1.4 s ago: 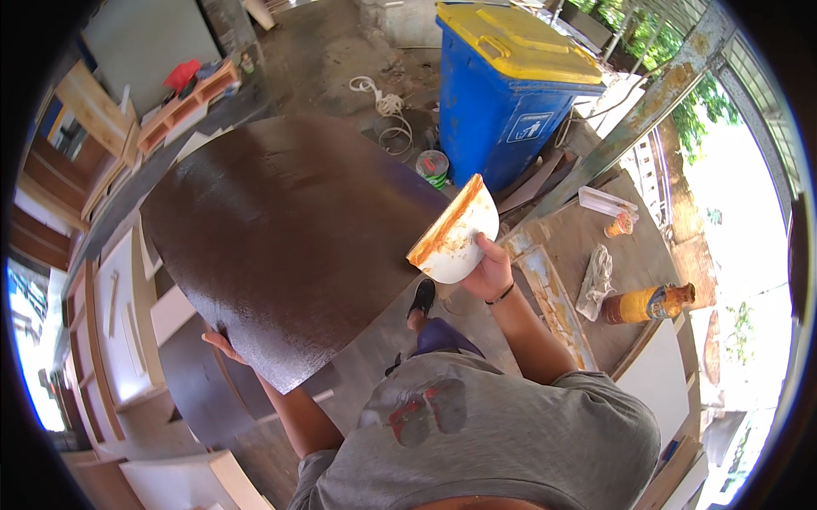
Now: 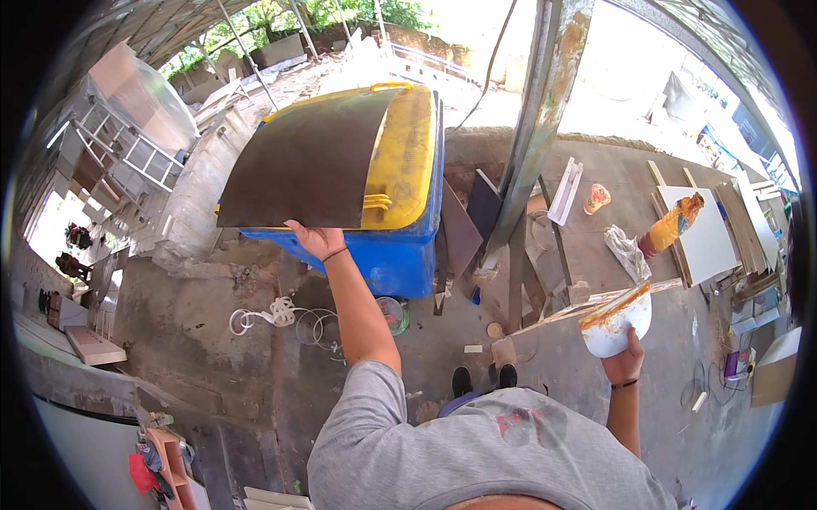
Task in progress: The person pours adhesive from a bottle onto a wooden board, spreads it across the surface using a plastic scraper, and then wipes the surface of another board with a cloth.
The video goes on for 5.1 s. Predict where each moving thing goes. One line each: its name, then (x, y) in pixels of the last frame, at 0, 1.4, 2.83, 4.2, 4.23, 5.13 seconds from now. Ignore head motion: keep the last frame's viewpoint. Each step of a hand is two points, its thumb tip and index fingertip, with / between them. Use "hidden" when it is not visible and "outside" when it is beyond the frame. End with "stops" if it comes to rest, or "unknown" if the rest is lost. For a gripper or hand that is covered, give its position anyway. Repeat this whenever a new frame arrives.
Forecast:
dark brown laminate sheet: (306, 166) (321, 150) (321, 150) hidden hidden hidden
white glue-stained plastic scraper: (617, 321) (643, 348) (690, 195) stops
stack of plywood boards with a white face: (700, 233) (700, 233) (700, 233) (679, 243) (680, 240) (704, 195)
left hand: (285, 223)/(293, 194) (482, 365)/(478, 370) (699, 206)/(691, 206) (640, 211)/(622, 233) (644, 209)/(625, 230) (681, 198)/(661, 183)
right hand: (633, 329)/(621, 308) (657, 361)/(648, 349) (734, 259)/(723, 250) (707, 208)/(699, 220) (709, 207)/(700, 217) (736, 195)/(728, 188)

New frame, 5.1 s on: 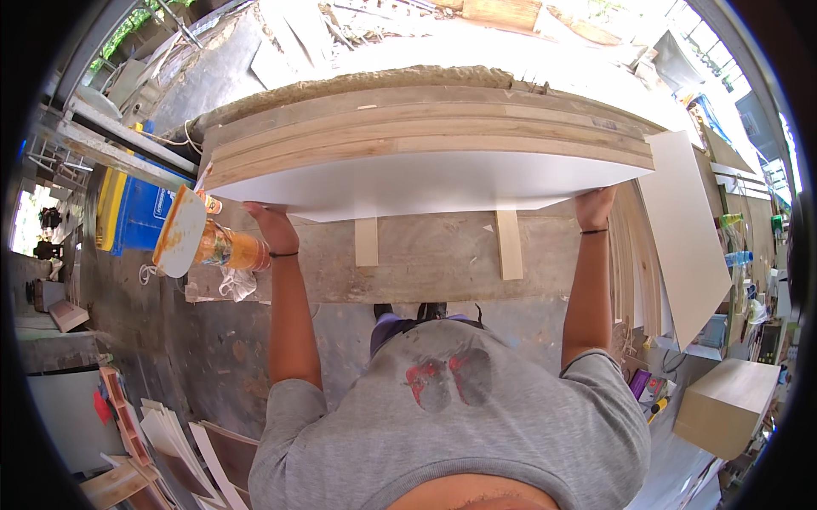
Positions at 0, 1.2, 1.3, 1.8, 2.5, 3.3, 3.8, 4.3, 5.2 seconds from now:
stack of plywood boards with a white face: (431, 163) (432, 213) (431, 223) stops
blue sanding block: (582, 186) (582, 186) (582, 186) (582, 186) (586, 178) (564, 223) (574, 267) (589, 268) (320, 266)
small blue sticker: hidden (571, 260) (568, 262) (560, 271) (548, 288) stops
left hand: (239, 207)/(244, 178) (303, 222)/(308, 197) (310, 236)/(314, 213) (317, 241)/(319, 224) (329, 284)/(311, 280) (323, 284)/(319, 278) (322, 284)/(319, 274) (323, 286)/(319, 275) (340, 313)/(326, 301)
right hand: (614, 168)/(600, 148) (565, 208)/(552, 177) (559, 216)/(547, 186) (546, 218)/(548, 196) (578, 186)/(582, 180) (543, 222)/(544, 211) (546, 265)/(553, 251) (566, 275)/(579, 262) (348, 283)/(331, 281)

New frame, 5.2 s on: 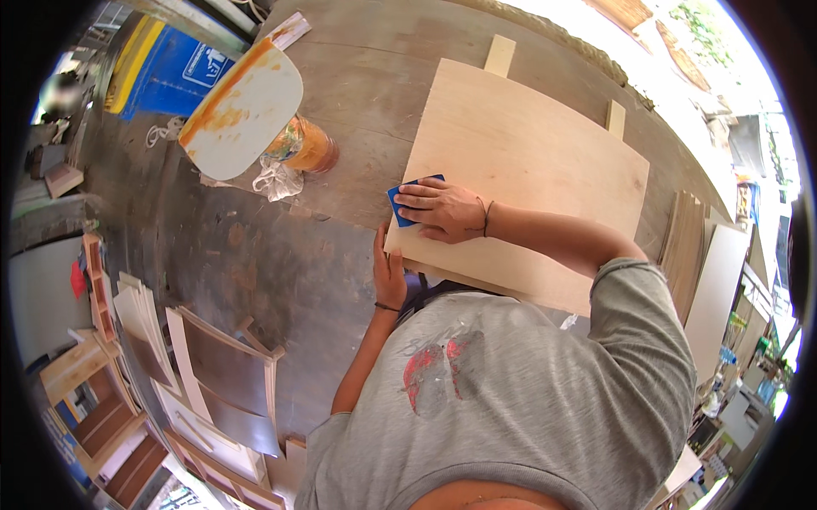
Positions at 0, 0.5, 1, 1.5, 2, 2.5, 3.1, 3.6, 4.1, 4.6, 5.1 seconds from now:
blue sanding block: (414, 200) (395, 207) (414, 122) (420, 93) (425, 142) (424, 167) (651, 168) (661, 182) (609, 194) (597, 291) (613, 312)
left hand: (400, 249)/(383, 228) (425, 255)/(378, 238) (424, 256)/(376, 243) (419, 255)/(378, 241) (412, 255)/(369, 242) (391, 234)/(358, 217) (388, 217)/(366, 208) (381, 213)/(359, 205) (387, 208)/(365, 194) (399, 203)/(374, 185) (554, 292)/(560, 273)
right hand: (425, 222)/(404, 212) (406, 205)/(393, 189) (418, 172)/(400, 156) (425, 117)/(411, 105) (428, 142)/(413, 129) (400, 205)/(384, 188) (626, 152)/(630, 140) (640, 179)/(640, 173) (613, 200)/(614, 187) (581, 296)/(589, 285) (610, 309)/(611, 306)

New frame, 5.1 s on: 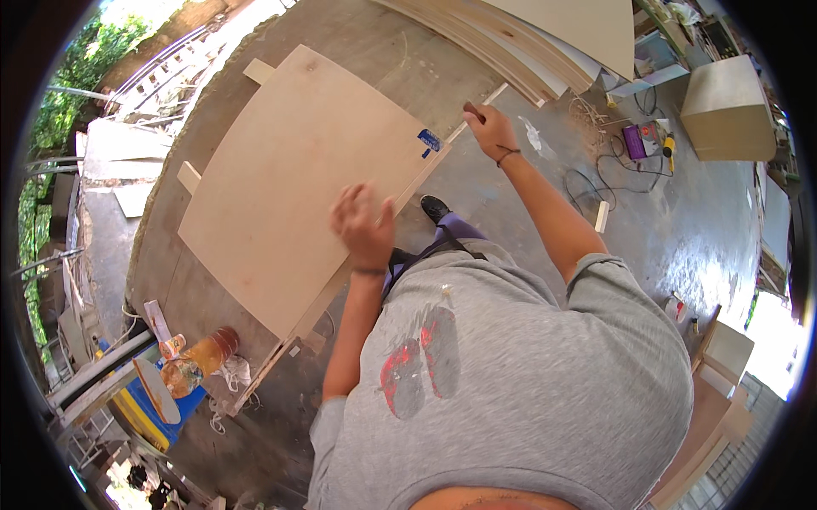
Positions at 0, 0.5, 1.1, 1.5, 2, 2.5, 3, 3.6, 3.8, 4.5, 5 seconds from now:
blue sanding block: (474, 112) (438, 89) (427, 89) stops
left hand: (386, 200)/(367, 188) (433, 153)/(427, 153) (435, 151)/(422, 149) (429, 147)/(423, 150) (431, 148)/(423, 155) (416, 143)/(408, 152) (428, 146)/(419, 156) (429, 144)/(420, 150) (424, 145)/(416, 154) (427, 145)/(414, 161) (406, 141)/(404, 156)
right hand: (467, 115)/(471, 110) (431, 93)/(430, 82) (423, 94)/(420, 85) (424, 96)/(421, 88) stops

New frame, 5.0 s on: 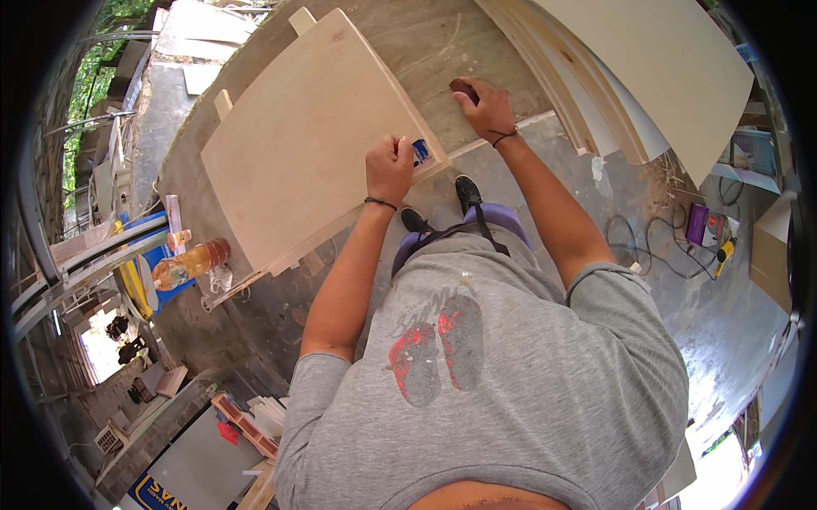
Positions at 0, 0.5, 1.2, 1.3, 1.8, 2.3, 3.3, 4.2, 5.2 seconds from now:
white glue-stained plastic scraper: (147, 283) (147, 283) (147, 283) (147, 283) (147, 283) (147, 283) (147, 283) (147, 283) (188, 222)
blue sanding block: (465, 91) (464, 91) (464, 91) (465, 90) (466, 89) (426, 127) (366, 136) (451, 73) (451, 73)
small blue sticker: (419, 150) (422, 145) (398, 142) (400, 143) (363, 164) hidden hidden hidden hidden
left hand: (410, 138)/(407, 151) (432, 147)/(419, 157) (398, 140)/(402, 159) (397, 143)/(402, 160) (356, 149)/(360, 170) (404, 221)/(404, 214) (385, 281)/(366, 276) (316, 295)/(294, 306) (215, 260)/(188, 241)
right hand: (457, 95)/(461, 81) (458, 95)/(462, 81) (458, 96)/(463, 81) (459, 96)/(464, 81) (461, 94)/(465, 78) (432, 155)/(420, 150) (404, 144)/(371, 127) (503, 39)/(532, 14) (203, 215)/(202, 220)

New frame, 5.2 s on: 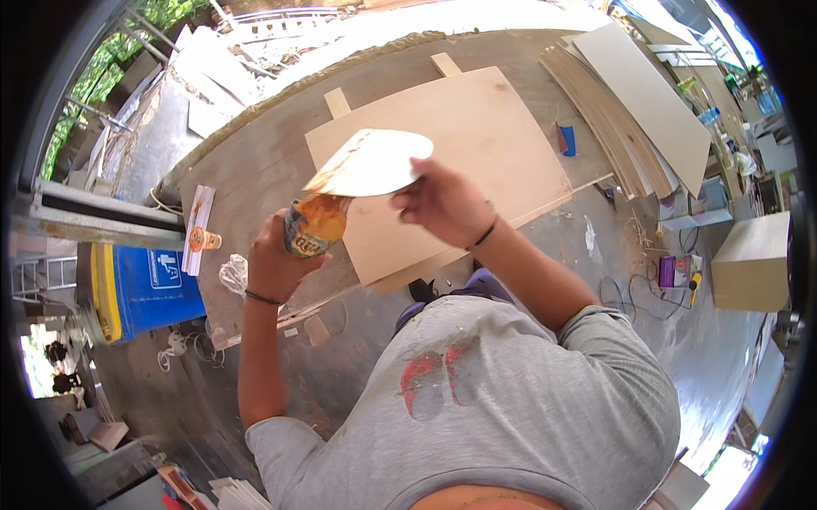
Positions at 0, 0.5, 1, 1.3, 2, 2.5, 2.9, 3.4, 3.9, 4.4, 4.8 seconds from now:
white glue-stained plastic scraper: (371, 163) (628, 148) (633, 140) (634, 136) (606, 111) (430, 100) (434, 114) (430, 149) (338, 195) (351, 162) (292, 106)
plastic bottle of orange adhesive: (310, 227) (271, 222) (268, 174) (286, 152) (309, 136) (322, 160) (295, 199) (244, 257) (253, 271) (256, 278) (256, 278)
left hand: (324, 251)/(291, 212) (289, 247)/(275, 195) (300, 207)/(293, 169) (315, 181)/(312, 143) (317, 165)/(302, 120) (343, 188)/(302, 145) (322, 220)/(275, 196) (270, 243)/(225, 265) (287, 255)/(246, 283) (389, 247)/(354, 252) (386, 248)/(357, 253)
right hand: (416, 159)/(396, 168) (631, 181)/(622, 168) (645, 168)/(641, 160) (637, 161)/(645, 147) (609, 131)/(608, 119) (458, 81)/(433, 71) (447, 100)/(431, 96) (444, 135)/(432, 136) (344, 183)/(326, 175) (367, 150)/(350, 141) (300, 105)/(294, 86)

